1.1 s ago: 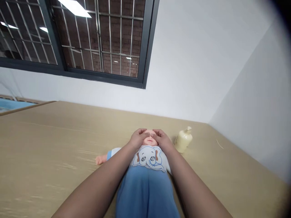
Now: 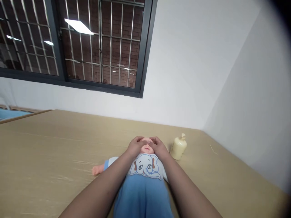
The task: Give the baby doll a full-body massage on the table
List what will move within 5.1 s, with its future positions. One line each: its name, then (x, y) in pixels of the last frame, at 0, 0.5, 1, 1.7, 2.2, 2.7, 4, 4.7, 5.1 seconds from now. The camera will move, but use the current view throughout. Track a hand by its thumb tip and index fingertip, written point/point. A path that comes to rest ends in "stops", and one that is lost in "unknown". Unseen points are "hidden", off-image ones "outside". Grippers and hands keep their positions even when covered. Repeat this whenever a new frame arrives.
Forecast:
left hand: (147, 142)/(145, 139) (148, 143)/(146, 139) (147, 148)/(145, 139) (146, 145)/(144, 139) (147, 146)/(145, 140) (147, 146)/(144, 138) (147, 145)/(146, 139) (146, 143)/(146, 139) (148, 147)/(146, 139)
right hand: (148, 142)/(149, 140) (150, 143)/(149, 138) (146, 149)/(148, 138) (150, 146)/(149, 137) (147, 147)/(150, 135) (149, 147)/(149, 138) (149, 145)/(150, 138) (152, 141)/(149, 138) (147, 147)/(150, 139)

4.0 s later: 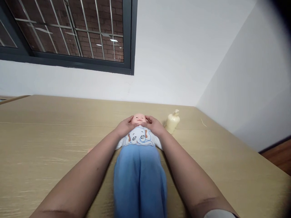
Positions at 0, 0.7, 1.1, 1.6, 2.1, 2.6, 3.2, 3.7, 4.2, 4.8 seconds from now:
left hand: (140, 123)/(139, 118) (139, 121)/(139, 117) (141, 125)/(139, 118) (137, 120)/(138, 118) (140, 125)/(139, 119) (137, 120)/(138, 119) (140, 124)/(139, 119) (136, 120)/(138, 118) (133, 116)/(134, 119) (162, 106)/(164, 110)
right hand: (142, 123)/(143, 117) (145, 119)/(142, 117) (140, 126)/(144, 117) (145, 119)/(142, 117) (140, 125)/(142, 117) (145, 120)/(143, 117) (141, 125)/(143, 116) (146, 119)/(144, 116) (146, 118)/(143, 118) (176, 114)/(172, 105)

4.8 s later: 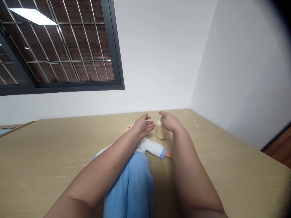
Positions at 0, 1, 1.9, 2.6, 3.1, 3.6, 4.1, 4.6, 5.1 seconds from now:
left hand: (147, 114)/(150, 118) (118, 117)/(129, 118) (110, 121)/(120, 120) (111, 120)/(123, 120) (104, 119)/(117, 117) (107, 119)/(119, 119) (112, 120)/(124, 119) (106, 119)/(117, 119) (111, 120)/(123, 120)
right hand: (162, 119)/(158, 112) (112, 142)/(116, 131) (107, 147)/(113, 130) (106, 149)/(113, 128) (98, 160)/(105, 130) (105, 149)/(112, 129) (103, 151)/(111, 128) (100, 157)/(106, 134) (106, 150)/(114, 131)

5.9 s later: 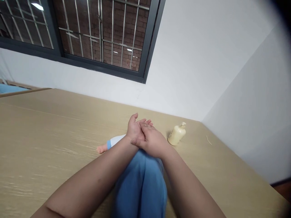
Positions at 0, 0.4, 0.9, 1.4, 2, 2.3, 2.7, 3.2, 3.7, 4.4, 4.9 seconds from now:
right hand: (130, 142)/(138, 124) (145, 133)/(141, 133) (139, 196)/(129, 175) (147, 155)/(145, 140) (157, 141)/(152, 139) (156, 143)/(151, 138) (156, 143)/(152, 137) (136, 194)/(127, 177) (147, 155)/(146, 139) (159, 141)/(155, 144) (158, 142)/(153, 139)

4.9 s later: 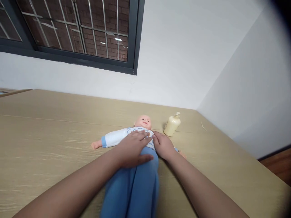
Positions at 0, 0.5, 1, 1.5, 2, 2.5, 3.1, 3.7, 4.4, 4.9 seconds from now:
left hand: (152, 158)/(154, 138) (135, 129)/(137, 130) (135, 131)/(137, 132) (135, 131)/(137, 130) (136, 132)/(137, 128) unknown
right hand: (153, 135)/(148, 132) (154, 135)/(150, 132) (127, 191)/(122, 159) (142, 145)/(143, 132) (151, 135)/(150, 136) (152, 134)/(148, 135) (152, 134)/(147, 133) (144, 151)/(140, 142) (135, 160)/(133, 138) (150, 135)/(148, 133)

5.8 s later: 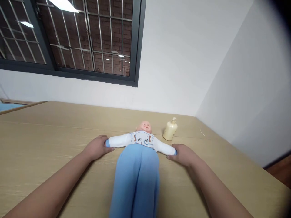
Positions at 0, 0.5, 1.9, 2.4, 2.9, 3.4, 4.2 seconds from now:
baby doll in blue and white outfit: (140, 155) (140, 155) (139, 150) (139, 148) (140, 147) stops
left hand: (113, 147)/(110, 144) (111, 145)/(107, 144) (106, 143)/(107, 141) (107, 138)/(105, 144) (107, 141)/(108, 142) (108, 138)/(104, 145) (107, 140)/(108, 140)
right hand: (169, 156)/(171, 152) (173, 153)/(175, 152) (176, 146)/(174, 145) (176, 141)/(172, 143) (175, 145)/(173, 145) (175, 142)/(176, 147) (176, 144)/(173, 143)

